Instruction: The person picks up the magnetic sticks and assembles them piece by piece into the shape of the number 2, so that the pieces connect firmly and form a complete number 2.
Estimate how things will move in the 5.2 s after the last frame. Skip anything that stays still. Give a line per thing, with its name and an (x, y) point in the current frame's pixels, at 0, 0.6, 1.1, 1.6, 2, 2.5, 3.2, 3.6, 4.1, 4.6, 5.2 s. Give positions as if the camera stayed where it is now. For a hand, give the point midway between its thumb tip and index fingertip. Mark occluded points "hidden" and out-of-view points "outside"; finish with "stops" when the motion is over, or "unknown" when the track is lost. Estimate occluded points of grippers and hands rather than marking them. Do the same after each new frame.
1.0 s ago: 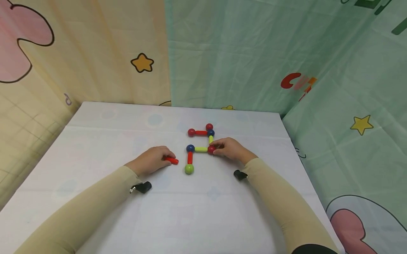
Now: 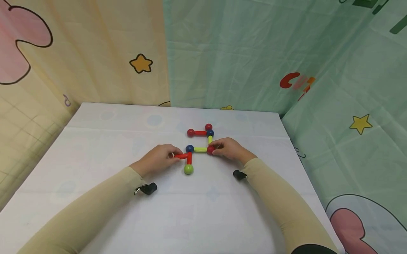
red magnetic stick: (181, 156) (196, 161) (200, 164) (201, 165) (200, 167) stops
red magnetic ball: (209, 127) (209, 127) (209, 127) (209, 127) (209, 127) (209, 127) (209, 127) (209, 127) (209, 127) (208, 126) (218, 130)
left hand: (179, 159) (194, 164) (198, 167) (199, 168) (199, 170) (198, 172) stops
right hand: (209, 150) (209, 150) (209, 150) (209, 150) (209, 150) (209, 150) (208, 151) (206, 150) (213, 130) (207, 126) (216, 131)

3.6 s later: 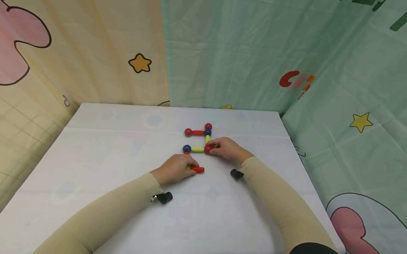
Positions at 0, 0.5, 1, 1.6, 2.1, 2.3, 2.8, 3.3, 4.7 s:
red magnetic stick: (197, 169) (196, 168) (197, 168) (197, 167) (197, 162) (197, 160) (199, 155) (201, 155) (203, 154)
red magnetic ball: (208, 126) (208, 126) (208, 126) (218, 130) (225, 139) (225, 142) (222, 148) (217, 152) (212, 154)
magnetic stick and ball assembly: (198, 150) (197, 149) (197, 149) (197, 147) (198, 144) (198, 142) (199, 138) stops
left hand: (196, 172) (195, 172) (195, 172) (195, 170) (195, 165) (196, 163) (197, 158) (199, 157) (201, 156)
right hand: (206, 150) (212, 129) (206, 126) (216, 130) (222, 139) (222, 143) (219, 149) (214, 153) (209, 156)

